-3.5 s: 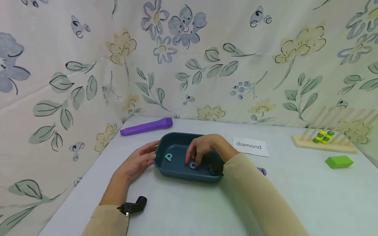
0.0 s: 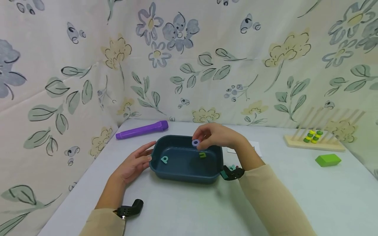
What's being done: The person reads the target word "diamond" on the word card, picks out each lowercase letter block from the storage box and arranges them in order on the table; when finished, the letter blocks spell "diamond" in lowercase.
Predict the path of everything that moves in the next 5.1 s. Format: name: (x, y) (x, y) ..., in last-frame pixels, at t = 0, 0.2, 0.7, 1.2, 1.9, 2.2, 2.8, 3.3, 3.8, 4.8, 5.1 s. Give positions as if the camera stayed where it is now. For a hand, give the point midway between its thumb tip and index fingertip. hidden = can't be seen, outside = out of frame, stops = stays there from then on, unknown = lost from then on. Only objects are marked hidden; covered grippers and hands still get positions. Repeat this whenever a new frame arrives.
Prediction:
purple letter o block: (196, 142) (202, 139) (217, 141) (230, 150) (253, 155) (264, 155) (268, 163) (262, 190) (265, 191) (268, 179) (267, 171)
right hand: (195, 145) (202, 141) (217, 144) (231, 152) (253, 157) (262, 157) (267, 164) (266, 175) (266, 194) (270, 182) (268, 174)

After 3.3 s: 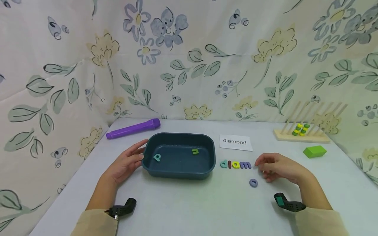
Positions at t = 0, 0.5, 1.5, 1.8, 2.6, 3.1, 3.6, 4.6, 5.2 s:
purple letter o block: (253, 183) (256, 183) (259, 172) (258, 164) (256, 165) stops
right hand: (257, 169) (257, 187) (260, 175) (259, 167) (255, 167) (255, 167) (256, 168) (245, 141) (224, 131)

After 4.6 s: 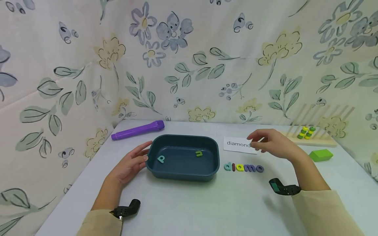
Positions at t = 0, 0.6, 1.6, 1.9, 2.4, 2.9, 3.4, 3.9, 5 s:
green letter n block: (199, 153) (199, 153) (199, 153) (199, 153) (198, 153) (191, 157) (189, 160) (189, 162) (185, 148)
right hand: (249, 144) (228, 133) (195, 138) (196, 145) (196, 153) (190, 157) (189, 161) (190, 163) (185, 150)

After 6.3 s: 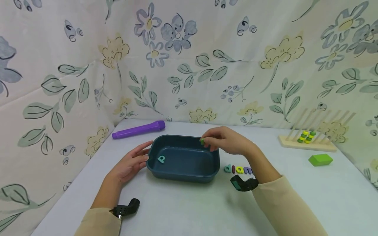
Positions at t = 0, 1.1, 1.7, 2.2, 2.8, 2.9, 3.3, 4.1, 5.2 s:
green letter n block: (203, 141) (222, 149) (248, 156) (266, 156) (272, 160) (273, 161) (274, 166) (270, 171) (269, 171)
right hand: (203, 143) (220, 152) (247, 159) (263, 158) (271, 162) (272, 163) (273, 168) (267, 173) unknown

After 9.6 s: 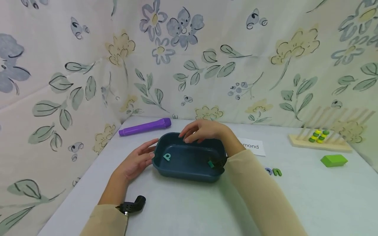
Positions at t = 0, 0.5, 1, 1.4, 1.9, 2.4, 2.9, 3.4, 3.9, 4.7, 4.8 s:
teal letter d block: (167, 157) (167, 157) (167, 157) (167, 157) (167, 157) (172, 159) (175, 160) (175, 158) (173, 154) (180, 150) (180, 147)
right hand: (181, 139) (171, 146) (168, 150) (167, 155) (170, 158) (172, 161) (174, 163) (174, 161) (172, 157) (178, 152) (179, 150)

